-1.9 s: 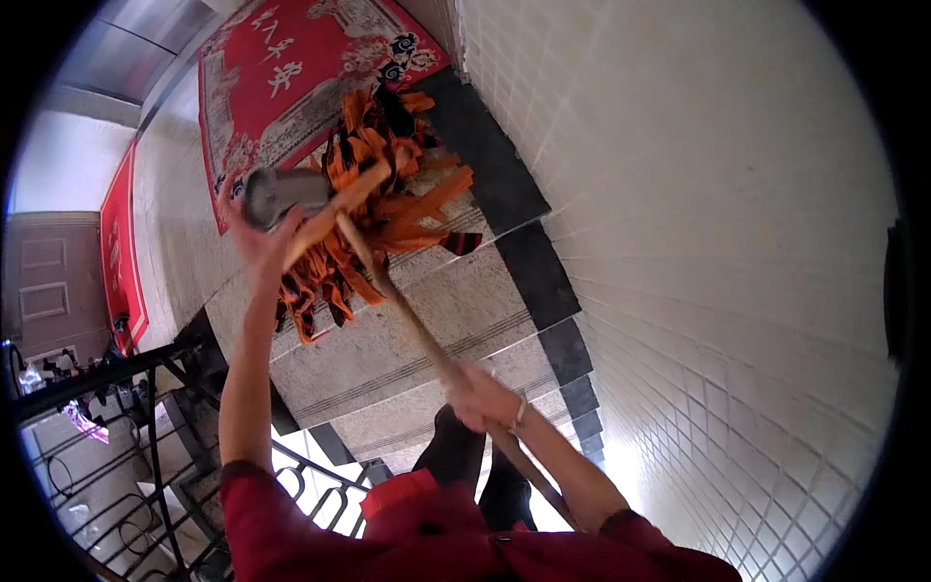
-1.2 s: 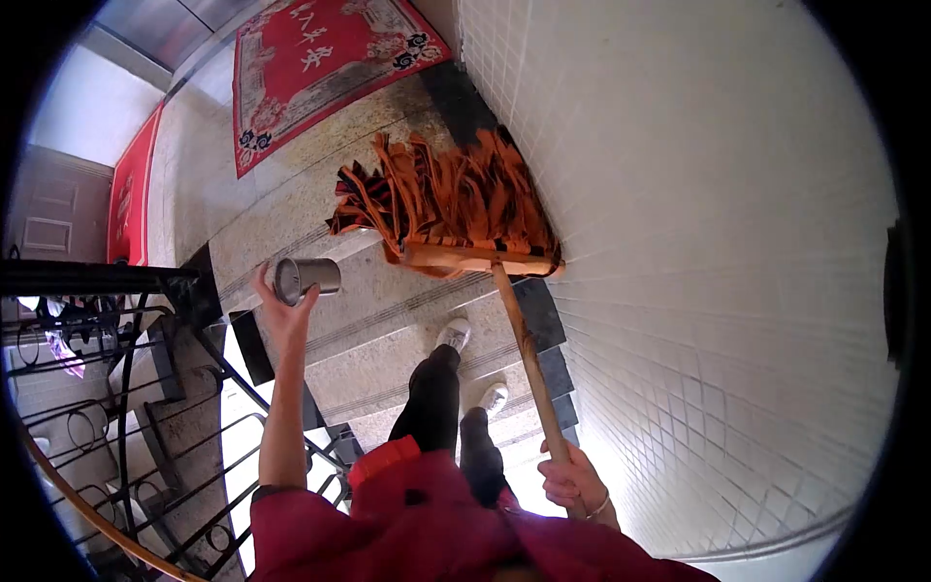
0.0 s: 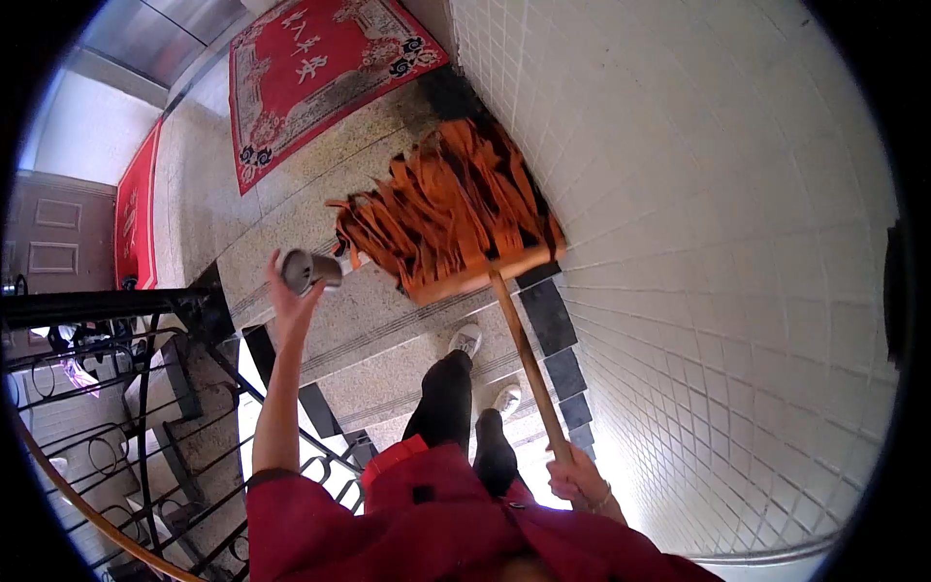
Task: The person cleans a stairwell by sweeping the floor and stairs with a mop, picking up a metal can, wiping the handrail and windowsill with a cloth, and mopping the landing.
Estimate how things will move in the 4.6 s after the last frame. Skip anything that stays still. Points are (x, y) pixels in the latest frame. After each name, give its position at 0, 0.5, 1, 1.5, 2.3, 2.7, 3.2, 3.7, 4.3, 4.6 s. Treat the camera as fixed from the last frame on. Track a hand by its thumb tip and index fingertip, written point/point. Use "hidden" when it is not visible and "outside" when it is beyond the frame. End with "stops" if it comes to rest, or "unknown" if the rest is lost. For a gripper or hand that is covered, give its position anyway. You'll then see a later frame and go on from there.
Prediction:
orange strip mop with wooden handle: (473, 247) (495, 275) (501, 276) (498, 304) (437, 322) (278, 429) (344, 500) (510, 426) (343, 488) (348, 515)
small metal can: (311, 271) (449, 122) (477, 123) (477, 123) (477, 123) (477, 123) (477, 123) (477, 123) (477, 123) hidden
left hand: (322, 279)/(281, 249) (459, 137)/(439, 103) (462, 156)/(444, 130) (547, 440)/(552, 433) (550, 419)/(548, 412) (376, 434)/(374, 433) (430, 463)/(421, 466) (573, 476)/(574, 473) (424, 481)/(420, 480) (400, 479)/(396, 482)
right hand: (552, 468)/(549, 452) (535, 446)/(536, 431) (531, 442)/(531, 428) (577, 561)/(587, 537) outside (584, 562)/(559, 550) (606, 570)/(599, 567) outside (558, 575)/(547, 571) (525, 564)/(517, 562)

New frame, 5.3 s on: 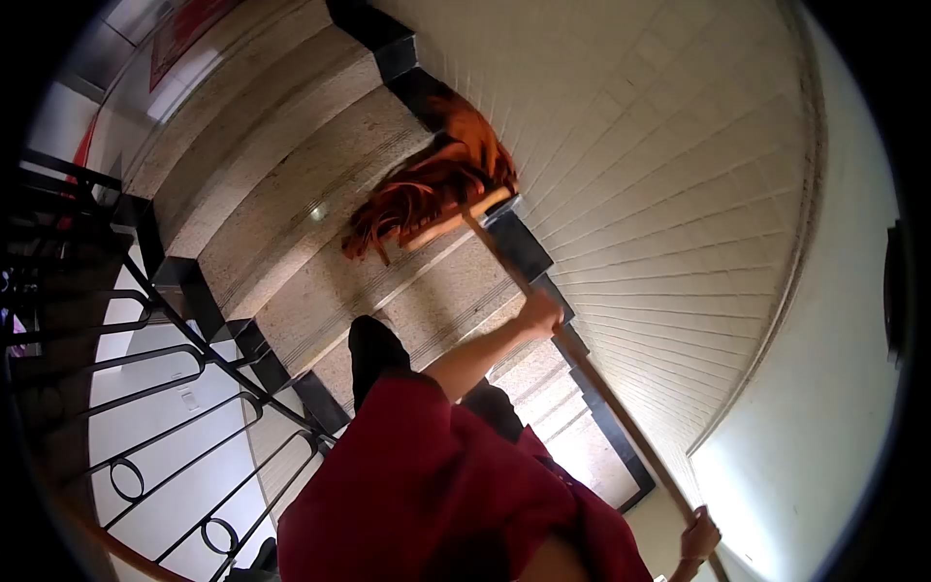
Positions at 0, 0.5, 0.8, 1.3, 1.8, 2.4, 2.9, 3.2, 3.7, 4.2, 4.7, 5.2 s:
orange strip mop with wooden handle: (448, 195) (425, 177) (474, 204) (411, 229) (247, 400) (473, 330) (571, 325) (561, 329) (399, 456) (482, 477) (573, 378) (541, 383)
left hand: (552, 329)/(551, 325) (529, 331)/(528, 327) (543, 340)/(546, 333) (529, 299)/(524, 294) (320, 376)/(316, 385) (556, 347)/(546, 346) (574, 370)/(568, 369) (567, 347)/(560, 347) (468, 436)/(463, 432) (497, 436)/(489, 443) (614, 423)/(613, 421) (592, 395)/(590, 393)
right hand: (698, 523)/(699, 514) (622, 508)/(622, 504) (661, 538)/(667, 525) (828, 439)/(832, 421) (578, 295)/(543, 273) (742, 485)/(745, 474) (693, 509)/(696, 500) (720, 488)/(724, 474) (697, 425)/(696, 429) (701, 430)/(698, 427) (709, 522)/(708, 519) (722, 486)/(724, 479)

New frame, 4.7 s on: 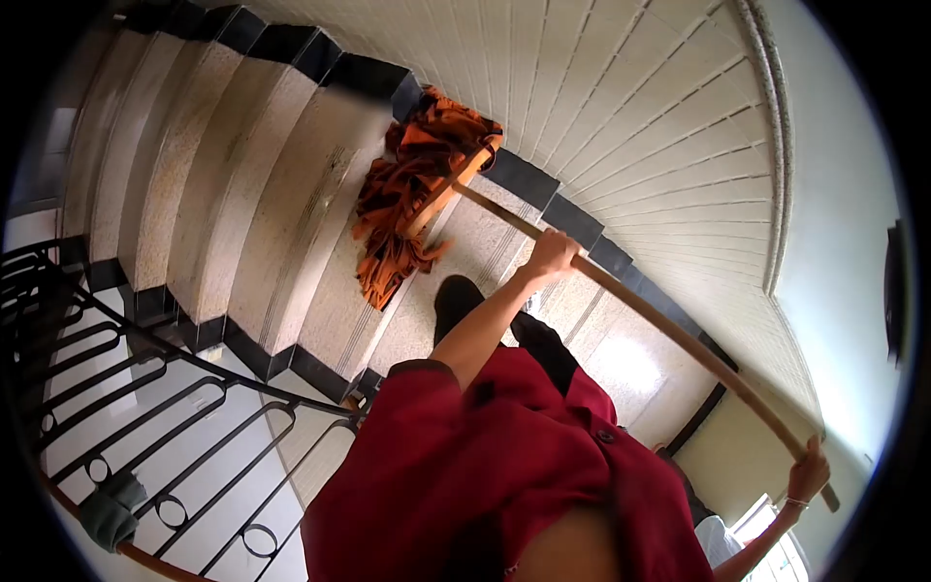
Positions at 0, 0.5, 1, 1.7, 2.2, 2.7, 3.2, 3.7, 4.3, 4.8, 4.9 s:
orange strip mop with wooden handle: (429, 180) (370, 206) (316, 390) (469, 338) (563, 249) (520, 263) (429, 431) (558, 402) (606, 283) (570, 321) (559, 359)
left hand: (575, 261)/(571, 257) (503, 213)/(499, 210) (409, 352)/(405, 354) (555, 321)/(547, 327) (614, 298)/(612, 296) (608, 287)/(609, 279) (486, 385)/(485, 391) (595, 343)/(591, 348) (665, 306)/(665, 303) (653, 320)/(651, 318) (640, 349)/(638, 348)
right hand: (813, 452)/(811, 445) (843, 362)/(843, 343) (712, 148)/(706, 137) (799, 337)/(794, 332) (777, 418)/(776, 411) (826, 375)/(828, 364) (707, 296)/(692, 292) (800, 316)/(795, 311) (797, 371)/(795, 368) (836, 316)/(837, 312) (832, 322)/(829, 315)

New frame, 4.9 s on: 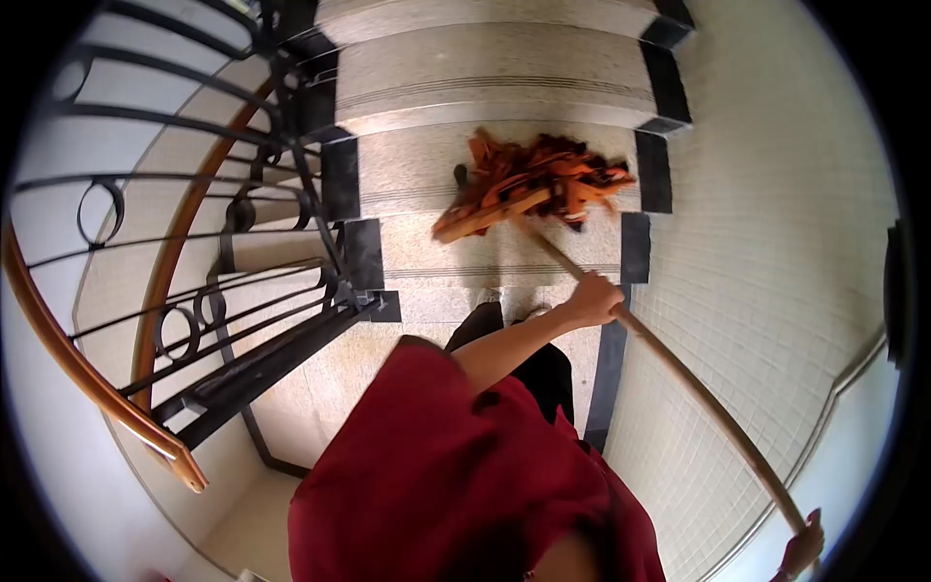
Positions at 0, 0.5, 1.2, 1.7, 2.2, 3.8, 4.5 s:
orange strip mop with wooden handle: (521, 192) (336, 263) (542, 344) (628, 285) (623, 309) (550, 347) (264, 452)
left hand: (609, 312)/(608, 308) (455, 279)/(442, 287) (579, 451)/(577, 440) (598, 444)/(604, 441) (641, 446)/(642, 444) (629, 451)/(631, 446) (426, 327)/(421, 331)
right hand: (810, 531)/(813, 519) (784, 435)/(783, 423) (643, 573)/(643, 570) outside outside outside unknown

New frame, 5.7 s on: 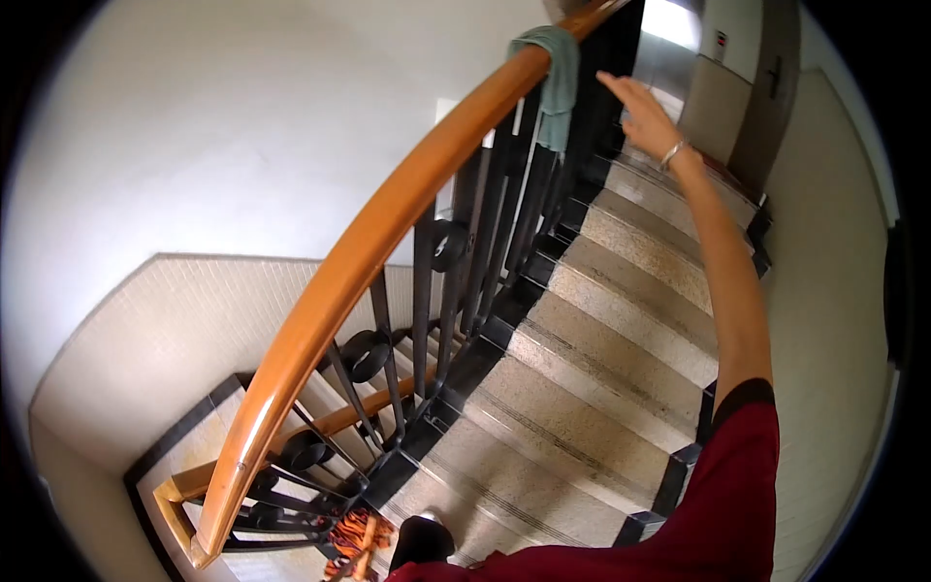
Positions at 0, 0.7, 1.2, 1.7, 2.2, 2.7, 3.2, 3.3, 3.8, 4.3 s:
orange strip mop with wooden handle: (356, 541) (327, 568) (342, 569) outside outside outside outside outside outside outside
teal cleaning cloth: (553, 73) (387, 250) (275, 413) (252, 518) (228, 557) (219, 555) (211, 558) (205, 548) (162, 520) (221, 521)
left hand: (318, 549)/(318, 554) outside outside outside unknown
right hand: (629, 114)/(601, 75) (509, 57)/(500, 52) (293, 380)/(228, 385) (223, 521)/(202, 513) (208, 560)/(176, 536) (193, 548)/(175, 523) (181, 537)/(163, 511) (170, 522)/(160, 495) (166, 529)/(150, 509) (221, 509)/(221, 493)

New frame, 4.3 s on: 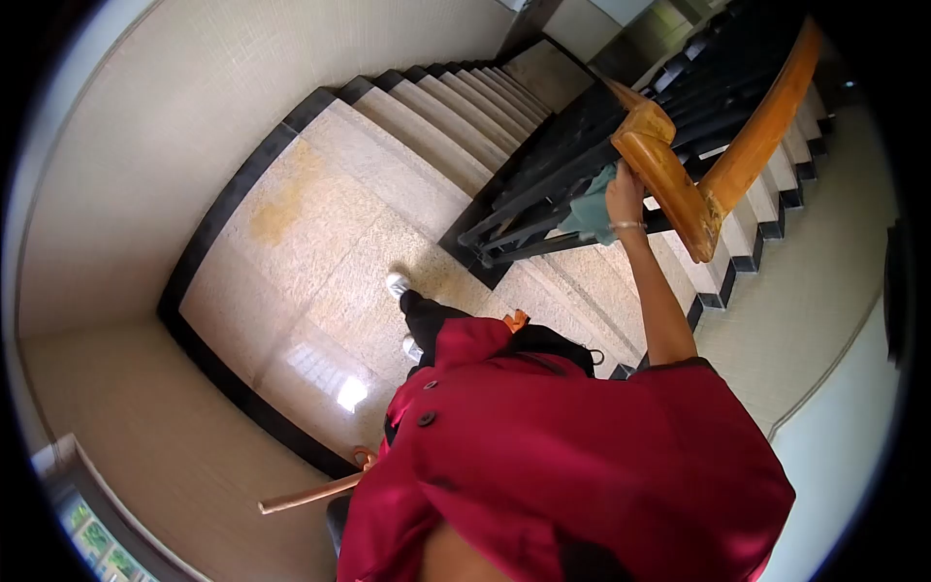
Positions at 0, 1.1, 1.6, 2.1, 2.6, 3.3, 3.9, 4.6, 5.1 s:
orange strip mop with wooden handle: (327, 490) (371, 465) (257, 469) (255, 478) (251, 489) (277, 501) (330, 531) (389, 542) (364, 526)
teal cleaning cloth: (592, 210) (99, 275) hidden (151, 545) outside (172, 572) outside outside outside
left hand: (345, 415)/(350, 424) (314, 405)/(314, 406) (230, 444)/(236, 447) (290, 496)/(290, 486) (292, 527)/(292, 519) (308, 509)/(306, 502) (332, 521)/(328, 517) (378, 552)/(372, 551) (356, 515)/(351, 510)
right hand: (618, 183)/(617, 157) (90, 243)/(94, 251) unknown

